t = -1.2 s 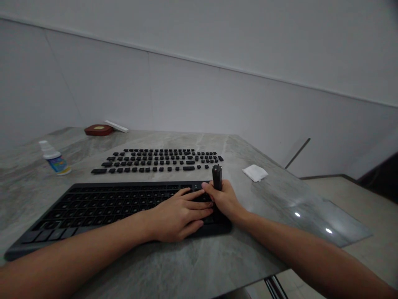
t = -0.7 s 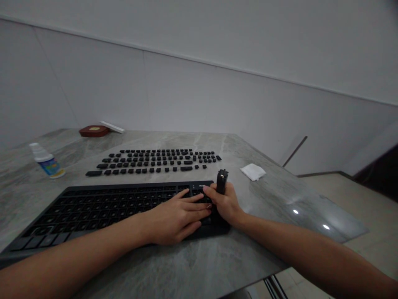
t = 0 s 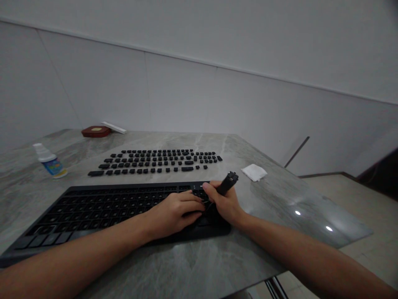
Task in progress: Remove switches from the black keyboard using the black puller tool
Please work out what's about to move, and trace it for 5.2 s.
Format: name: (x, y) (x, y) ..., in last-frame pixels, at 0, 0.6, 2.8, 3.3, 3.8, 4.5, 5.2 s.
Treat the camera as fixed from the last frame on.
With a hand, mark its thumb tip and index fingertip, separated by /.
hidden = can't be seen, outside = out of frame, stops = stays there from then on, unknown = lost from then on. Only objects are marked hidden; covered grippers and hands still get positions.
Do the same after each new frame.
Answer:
black puller tool: (226, 184) (226, 192) (217, 160) (216, 161) (228, 150) (225, 192) (234, 194)
small black keycap: hidden (195, 199) (214, 167) stops
left hand: (199, 215)/(208, 214) (196, 206)/(196, 194) unknown
right hand: (204, 185)/(215, 199) (201, 184)/(209, 200) (215, 165)/(216, 170) (213, 165)/(215, 166) (221, 153)/(221, 165) (206, 204)/(206, 203) (212, 200)/(210, 202)

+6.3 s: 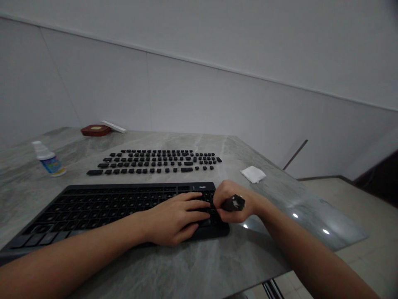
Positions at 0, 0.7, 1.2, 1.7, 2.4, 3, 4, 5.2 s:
black puller tool: (232, 203) (218, 202) (216, 199) (215, 190) (226, 191) (216, 221) (227, 185) (239, 191)
right hand: (223, 215)/(230, 213) (224, 211)/(215, 215) (223, 212)/(220, 223) (222, 213)/(218, 222) (222, 212)/(218, 216) (225, 223)/(215, 224) (223, 210)/(219, 209) (226, 208)/(223, 211)

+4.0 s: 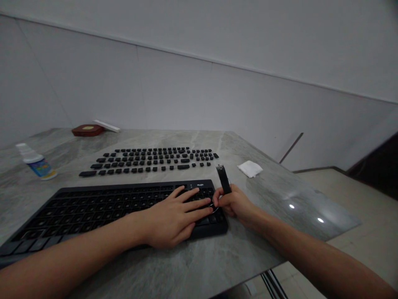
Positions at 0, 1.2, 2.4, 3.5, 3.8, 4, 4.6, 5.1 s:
black puller tool: (224, 181) (236, 186) (192, 211) (194, 215) (223, 145) (220, 153) (217, 158) (215, 159)
small black keycap: hidden (188, 208) (192, 191) (189, 190) (200, 178) (204, 173) (214, 162) (214, 164)
left hand: (191, 226)/(215, 211) (190, 226)/(214, 212) (194, 195)/(196, 197) (192, 193)/(194, 199) (192, 196)/(197, 196) (190, 198)/(196, 197) stops
right hand: (220, 206)/(216, 205) (224, 204)/(220, 206) (202, 193)/(196, 195) (200, 199)/(191, 200) (219, 153)/(222, 156) (219, 156)/(221, 159) (215, 160)/(218, 162) (215, 162)/(215, 163)

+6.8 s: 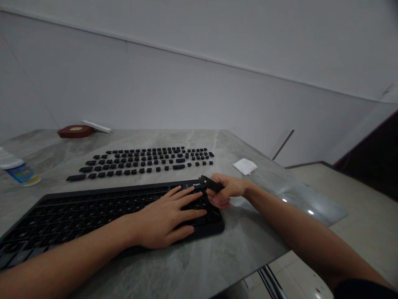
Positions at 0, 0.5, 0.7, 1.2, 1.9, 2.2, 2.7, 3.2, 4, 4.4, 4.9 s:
black puller tool: (212, 184) (206, 205) (197, 212) (214, 172) (200, 177) (201, 176) (195, 179) (199, 176) (234, 178) (229, 193) (219, 217)
left hand: (192, 232)/(208, 216) (190, 228)/(209, 216) (190, 227)/(205, 209) (192, 228)/(207, 216) (191, 229)/(208, 216) (191, 229)/(207, 215) (191, 229)/(208, 215) (191, 230)/(207, 215) (219, 222)/(219, 215) (221, 222)/(222, 221) (212, 216)/(218, 218)
right hand: (216, 207)/(225, 198) (213, 222)/(223, 215) (210, 227)/(219, 223) (213, 192)/(223, 186) (198, 196)/(207, 197) (197, 193)/(208, 196) (194, 193)/(201, 201) (193, 190)/(203, 194) (219, 189)/(231, 201) (216, 196)/(222, 212) (212, 216)/(215, 221)

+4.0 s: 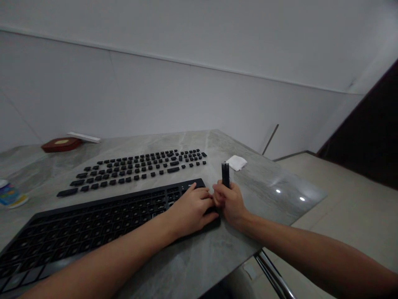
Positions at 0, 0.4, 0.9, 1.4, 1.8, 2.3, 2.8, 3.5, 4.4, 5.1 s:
black puller tool: (226, 175) (223, 189) (215, 213) (223, 226) (226, 173) (212, 168) (207, 178) (213, 176) (214, 156) (214, 153)
long black keycap: hidden hidden hidden hidden hidden (194, 178) (193, 176) (198, 175) (213, 165) (210, 163)
left hand: (216, 218)/(216, 211) (218, 218)/(219, 217) (209, 213)/(215, 215) (216, 218)/(218, 219) (213, 208)/(214, 197) (197, 183)/(195, 178) (193, 178)/(194, 180) (195, 180)/(194, 178) (195, 184)/(200, 184) (195, 185)/(200, 184)
right hand: (213, 187)/(225, 197) (210, 194)/(217, 208) (208, 213)/(211, 218) (214, 213)/(214, 223) (213, 179)/(223, 192) (202, 170)/(207, 177) (199, 182)/(195, 176) (203, 179)/(199, 176) (212, 163)/(215, 167) (213, 158)/(214, 160)

